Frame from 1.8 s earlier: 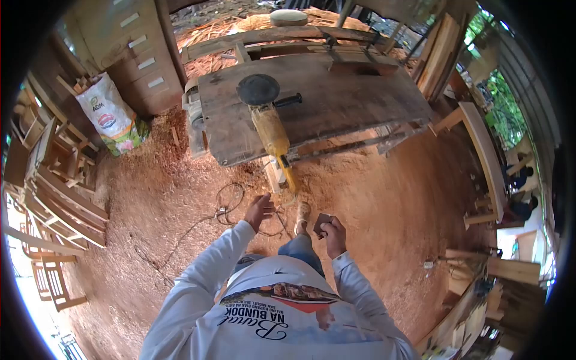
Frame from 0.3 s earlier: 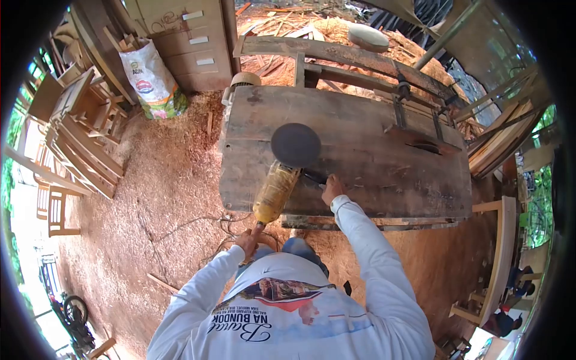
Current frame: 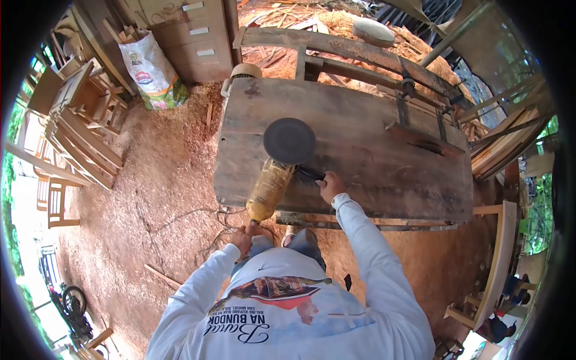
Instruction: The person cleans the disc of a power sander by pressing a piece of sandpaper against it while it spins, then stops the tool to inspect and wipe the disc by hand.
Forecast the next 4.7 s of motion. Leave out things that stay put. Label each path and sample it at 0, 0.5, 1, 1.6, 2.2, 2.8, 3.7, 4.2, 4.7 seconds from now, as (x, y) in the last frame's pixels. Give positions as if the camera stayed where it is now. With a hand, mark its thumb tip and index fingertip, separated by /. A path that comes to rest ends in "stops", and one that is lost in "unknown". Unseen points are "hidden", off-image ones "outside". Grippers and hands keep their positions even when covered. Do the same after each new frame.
small brown piece of sandpaper: (320, 182) (323, 149) (308, 145) (304, 148) (297, 145) (290, 142) (296, 144) (292, 142) (299, 146)
left hand: (253, 223)/(249, 235) (255, 227)/(253, 224) (257, 227)/(253, 227) (258, 228)/(254, 228) (258, 227)/(252, 228) (257, 229)/(252, 227) (257, 230)/(256, 225) (255, 227)/(252, 228) (257, 233)/(259, 223)
right hand: (321, 181)/(325, 175) (328, 150)/(327, 143) (316, 147)/(309, 144) (312, 151)/(305, 148) (305, 148)/(298, 145) (298, 145)/(291, 143) (303, 146)/(297, 146) (299, 143)/(294, 143) (307, 147)/(302, 147)

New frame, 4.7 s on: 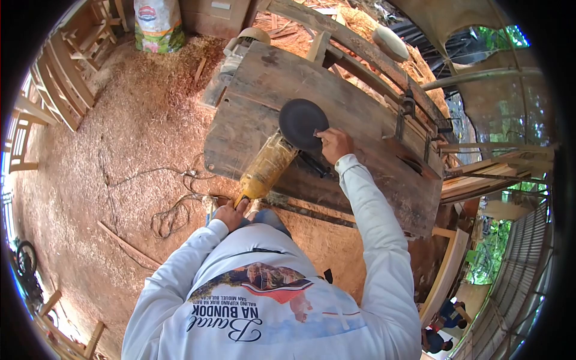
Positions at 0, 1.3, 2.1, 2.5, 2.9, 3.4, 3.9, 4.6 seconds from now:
small brown piece of sandpaper: (318, 134) (309, 126) (309, 124) (307, 124) (315, 119) (320, 118) (310, 124) (309, 124)
right hand: (326, 138)/(320, 135) (316, 130)/(310, 128) (317, 130)/(310, 125) (315, 129)/(307, 125) (321, 123)/(315, 118) (325, 122)/(322, 115) (316, 128)/(308, 122) (316, 129)/(307, 124)

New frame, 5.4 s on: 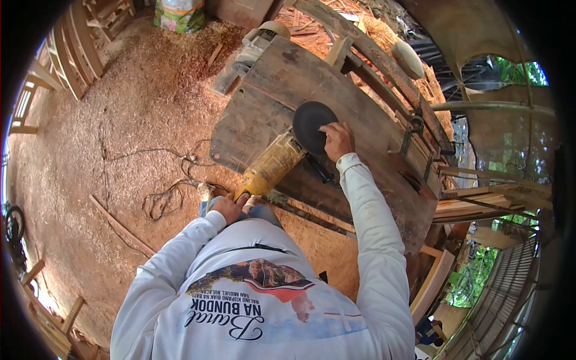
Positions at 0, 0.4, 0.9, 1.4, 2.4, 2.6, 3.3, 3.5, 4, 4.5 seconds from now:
small brown piece of sandpaper: (323, 130) (326, 132) (332, 137) (335, 140) (330, 137) (327, 135) (322, 130) (323, 130) (330, 136) (328, 133)
right hand: (331, 135)/(323, 129) (335, 137)/(327, 131) (339, 143)/(332, 137) (342, 147)/(335, 140) (337, 143)/(329, 136) (334, 141)/(327, 134) (330, 135)/(322, 129) (331, 136)/(323, 130) (337, 141)/(330, 135) (336, 140)/(327, 133)

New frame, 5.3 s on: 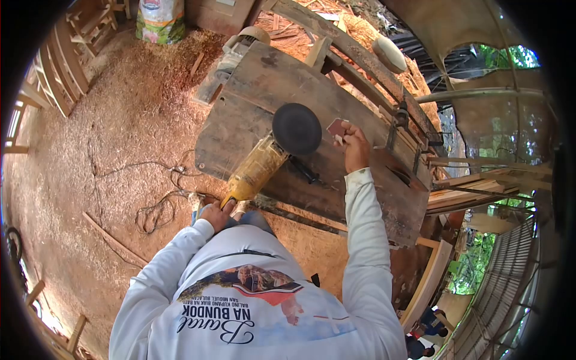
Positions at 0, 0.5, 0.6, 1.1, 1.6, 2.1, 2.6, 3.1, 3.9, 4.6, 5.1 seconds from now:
small brown piece of sandpaper: (337, 128) (329, 134) (327, 132) (333, 126) (339, 131) (311, 129) (310, 129) (310, 133) (312, 135) (304, 129) (299, 127)
right hand: (342, 133)/(344, 123) (333, 137)/(336, 132) (329, 135)/(331, 131) (332, 126)/(331, 119) (342, 134)/(341, 124) (321, 139)/(313, 131) (321, 139)/(313, 132) (323, 144)/(314, 136) (322, 145)/(314, 137) (316, 140)/(307, 133) (311, 138)/(303, 131)

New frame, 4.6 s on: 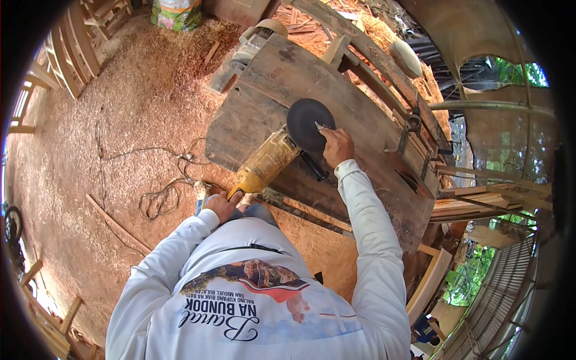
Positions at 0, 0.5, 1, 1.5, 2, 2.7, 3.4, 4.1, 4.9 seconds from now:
small brown piece of sandpaper: (320, 126) (315, 124) (314, 124) (312, 124) (310, 124) (307, 124) (329, 134) (350, 174) (359, 173)
left hand: (236, 202)/(240, 194) (234, 203)/(240, 193) (236, 202)/(240, 194) (237, 202)/(240, 194) (239, 203)/(240, 194) (236, 203)/(239, 194) (236, 202)/(238, 195) (247, 199)/(230, 197) (245, 193)/(229, 208)
right hand: (330, 138)/(322, 130) (326, 136)/(318, 128) (326, 136)/(318, 128) (323, 138)/(315, 128) (320, 136)/(312, 127) (318, 134)/(310, 127) (338, 145)/(331, 138) (354, 180)/(354, 172) (365, 168)/(360, 166)

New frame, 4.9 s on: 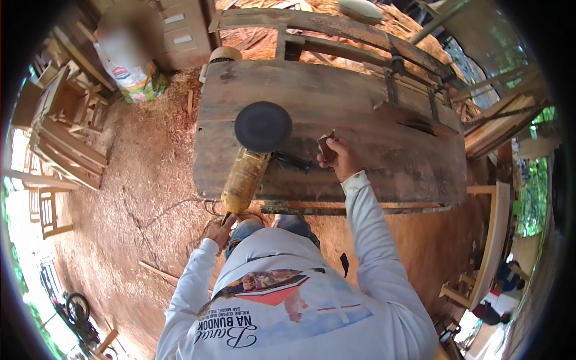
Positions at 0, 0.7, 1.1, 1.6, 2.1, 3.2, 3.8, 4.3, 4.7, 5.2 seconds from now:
small brown piece of sandpaper: (327, 148) (327, 127) (279, 115) (288, 118) (269, 123) (267, 126) (266, 126) (287, 110) (287, 125) (288, 129)
left hand: (233, 215)/(230, 232) (236, 215)/(233, 233) (238, 219)/(230, 237) (237, 225)/(239, 216) (238, 225)/(240, 216) (240, 222)/(235, 223) (238, 225)/(241, 216) (237, 222)/(238, 217) (237, 227)/(240, 217) (236, 220)/(235, 218)
right hand: (329, 140)/(325, 140) (327, 128)/(326, 122) (289, 114)/(284, 110) (291, 121)/(291, 117) (277, 127)/(271, 125) (275, 129)/(269, 128) (276, 130)/(269, 128) (286, 113)/(282, 109) (294, 129)/(288, 124) (296, 136)/(289, 132)

